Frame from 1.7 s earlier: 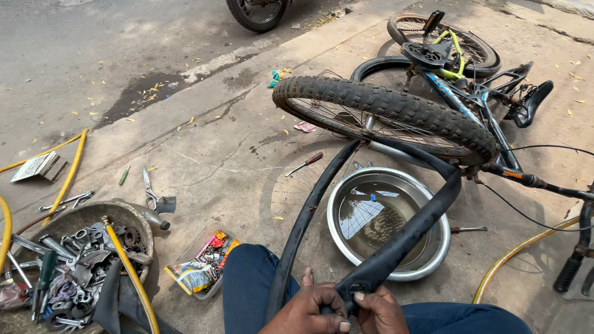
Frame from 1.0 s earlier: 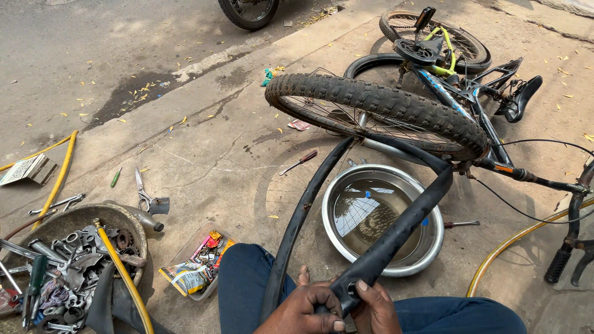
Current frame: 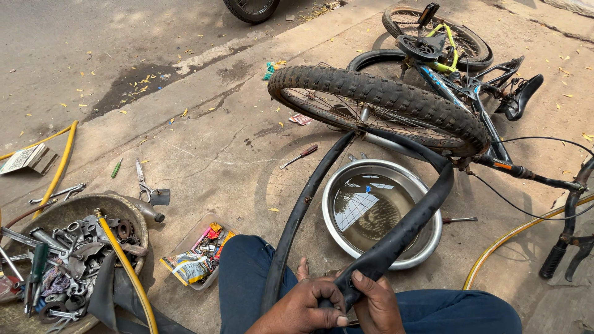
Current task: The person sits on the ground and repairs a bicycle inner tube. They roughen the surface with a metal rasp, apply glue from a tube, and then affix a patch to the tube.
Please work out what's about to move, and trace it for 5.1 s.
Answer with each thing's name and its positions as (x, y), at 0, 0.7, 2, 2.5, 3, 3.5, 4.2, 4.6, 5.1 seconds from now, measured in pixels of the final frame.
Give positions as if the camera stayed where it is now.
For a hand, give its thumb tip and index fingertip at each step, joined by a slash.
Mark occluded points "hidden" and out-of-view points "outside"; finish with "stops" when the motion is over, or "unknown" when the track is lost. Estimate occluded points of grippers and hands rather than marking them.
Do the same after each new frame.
black bicycle inner tube: (392, 245) (391, 260) (404, 271) (395, 268) (399, 266) (403, 274) (413, 270) (413, 276) (384, 259)
left hand: (344, 318)/(337, 314) (269, 175)/(271, 179) (262, 191)/(278, 196) (270, 192)/(275, 195) (267, 196)/(271, 192) (268, 197)/(271, 192) (270, 199)/(273, 195) (284, 196)/(285, 191) (355, 250)/(357, 248)
right hand: (359, 269)/(347, 272) (372, 270)/(362, 272) (397, 280)/(376, 275) (387, 283)/(372, 275) (391, 283)/(375, 275) (379, 297)/(371, 284) (397, 284)/(389, 282) (427, 279)/(389, 275) (400, 276)/(382, 279)

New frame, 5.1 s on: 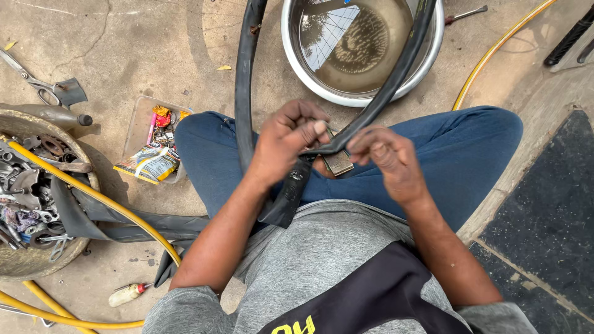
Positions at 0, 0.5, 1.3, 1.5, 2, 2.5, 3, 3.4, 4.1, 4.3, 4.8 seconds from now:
black bicycle inner tube: (357, 125) (369, 111) (347, 121) (346, 124) (351, 118) (350, 120) (362, 117) (363, 122) (349, 121) stops
small metal valve pin: hidden hidden (308, 154) (312, 155) (323, 164) (319, 164) (324, 168) (323, 165) (262, 112) (251, 102) (228, 82)
left hand: (320, 124)/(321, 118) (314, 135)/(321, 119) (307, 164)/(302, 167) (304, 157)/(305, 169) (312, 163)/(308, 165) (316, 169)/(307, 171) (322, 166)/(313, 168) (323, 160)/(315, 158) (234, 60)/(235, 65) (226, 73)/(231, 79) (203, 64)/(207, 70)
right hand: (379, 146)/(358, 149) (357, 120)/(341, 140) outside/(581, 83) unknown

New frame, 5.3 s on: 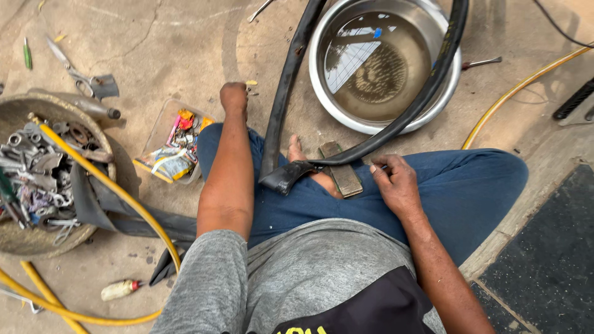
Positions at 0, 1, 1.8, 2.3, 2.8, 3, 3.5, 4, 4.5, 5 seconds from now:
black bicycle inner tube: (369, 146) (365, 154) (392, 149) (426, 153) (411, 140) (402, 149) (447, 152) (346, 83) (337, 81) (339, 85)
left hand: (243, 83)/(245, 87) (323, 184)/(322, 167) (328, 186)/(342, 165) (342, 195)/(349, 168) (386, 191)/(393, 171) (380, 196)/(389, 179) (349, 203)/(356, 199) (288, 118)/(320, 100) (310, 128)/(316, 92) (311, 125)/(317, 102)
right hand: (371, 168)/(374, 161) (372, 168)/(373, 166) (429, 138)/(410, 133) (462, 140)/(419, 128) (426, 155)/(383, 134) (438, 127)/(397, 124) (522, 108)/(493, 102) (436, 138)/(407, 139) (402, 144)/(386, 146) (395, 145)/(380, 147)

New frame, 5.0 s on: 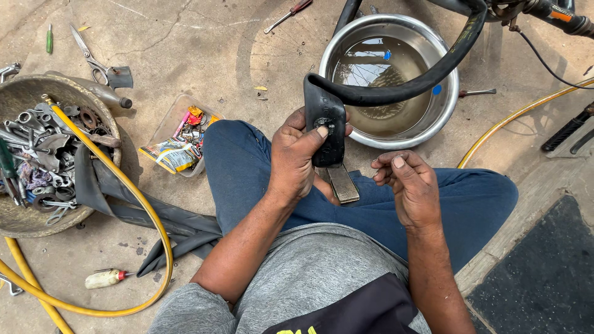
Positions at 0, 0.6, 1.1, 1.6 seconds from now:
black bicycle inner tube: (353, 96) (355, 99) (365, 105) (339, 160)
left hand: (325, 129)/(331, 108) (312, 131)/(328, 110) (325, 150)/(331, 123) (241, 209)/(243, 164)
right hand: (400, 158)/(385, 159) (380, 158)/(372, 154) (340, 170)/(367, 124) (364, 183)/(391, 150)

